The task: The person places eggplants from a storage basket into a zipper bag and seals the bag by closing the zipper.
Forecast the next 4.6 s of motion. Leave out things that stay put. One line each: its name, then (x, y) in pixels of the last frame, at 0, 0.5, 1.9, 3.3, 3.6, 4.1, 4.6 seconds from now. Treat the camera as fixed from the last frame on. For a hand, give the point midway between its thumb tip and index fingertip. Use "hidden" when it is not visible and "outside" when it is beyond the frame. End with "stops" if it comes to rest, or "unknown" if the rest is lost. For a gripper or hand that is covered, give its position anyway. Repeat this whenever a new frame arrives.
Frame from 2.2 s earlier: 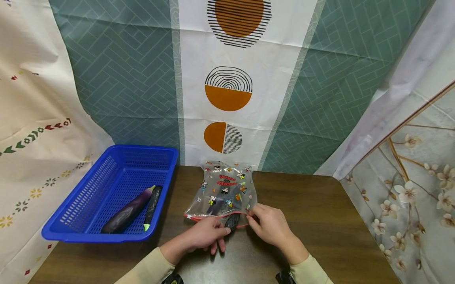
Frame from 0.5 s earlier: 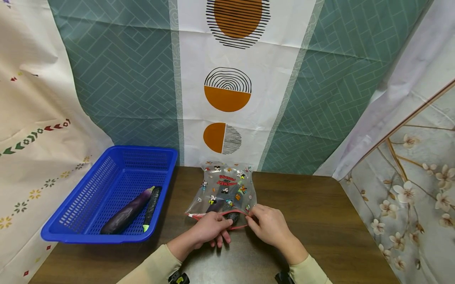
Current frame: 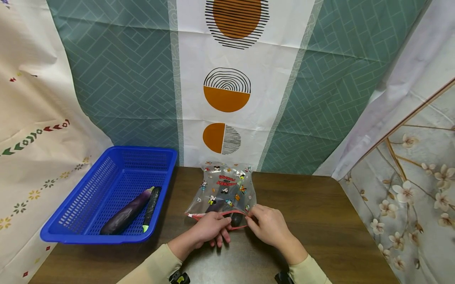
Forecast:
left hand: (230, 226) (229, 230) (200, 193) (149, 167) (144, 169) (141, 188) (138, 200)

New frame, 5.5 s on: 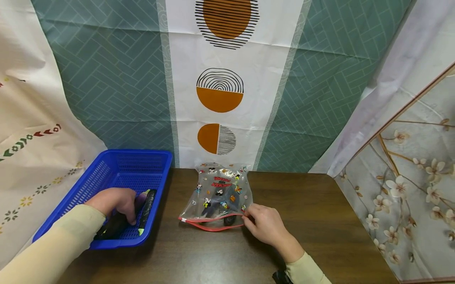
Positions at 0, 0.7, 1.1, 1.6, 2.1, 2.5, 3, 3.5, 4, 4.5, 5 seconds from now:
purple eggplant: (122, 217) (124, 216) (128, 211) (133, 198) (138, 185) (143, 177) (145, 171) (150, 165) (165, 168) (177, 176) (192, 190)
left hand: (131, 216) (131, 213) (133, 206) (135, 194) (140, 183) (145, 176) (146, 170) (151, 165) (165, 167) (177, 175) (194, 187)

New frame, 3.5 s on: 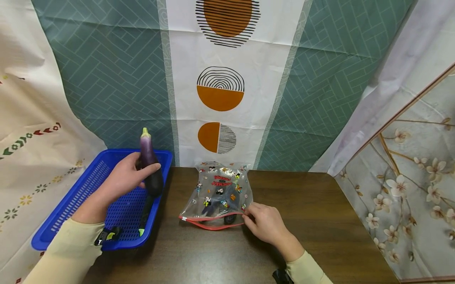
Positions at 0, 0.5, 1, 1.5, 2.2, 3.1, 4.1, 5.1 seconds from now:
purple eggplant: (151, 164) (165, 167) (177, 174) (193, 189) (205, 202) (214, 220) (214, 241) (209, 250)
left hand: (152, 163) (165, 166) (178, 174) (194, 186) (207, 200) (216, 219) (223, 236) (218, 246)

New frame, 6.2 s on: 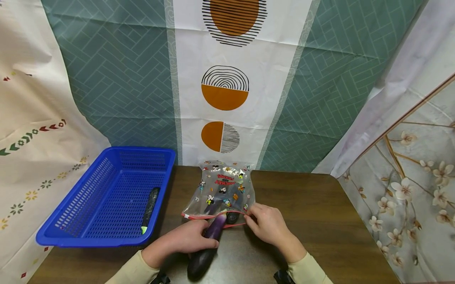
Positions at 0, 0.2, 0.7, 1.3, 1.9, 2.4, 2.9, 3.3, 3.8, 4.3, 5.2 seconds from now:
purple eggplant: (208, 245) (207, 245) (207, 240) (207, 236) (208, 232) (210, 230) (213, 225) (214, 221) (216, 218) (219, 213) (223, 207)
left hand: (212, 245) (212, 245) (209, 240) (213, 233) (209, 239) (208, 243) (211, 240) (212, 237) (214, 235) (213, 239) (218, 234)

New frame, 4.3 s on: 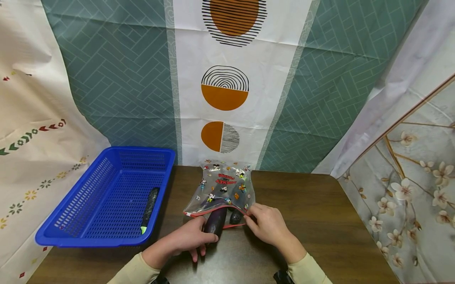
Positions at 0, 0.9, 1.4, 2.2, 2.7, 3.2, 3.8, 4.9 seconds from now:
purple eggplant: (219, 213) (223, 207) (226, 204) (227, 201) stops
left hand: (213, 239) (218, 234) (221, 229) (222, 226) (225, 222) (225, 222) (226, 223) (197, 196)

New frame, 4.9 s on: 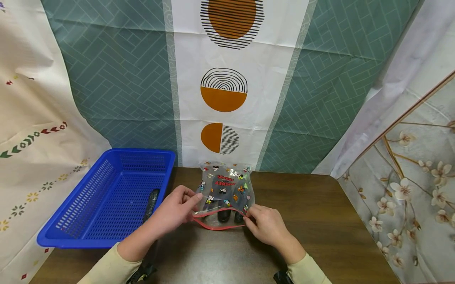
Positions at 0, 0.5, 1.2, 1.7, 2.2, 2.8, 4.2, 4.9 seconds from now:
left hand: (196, 197) (179, 186) (157, 178) (151, 193) (149, 196) (148, 203) (147, 208) (148, 197)

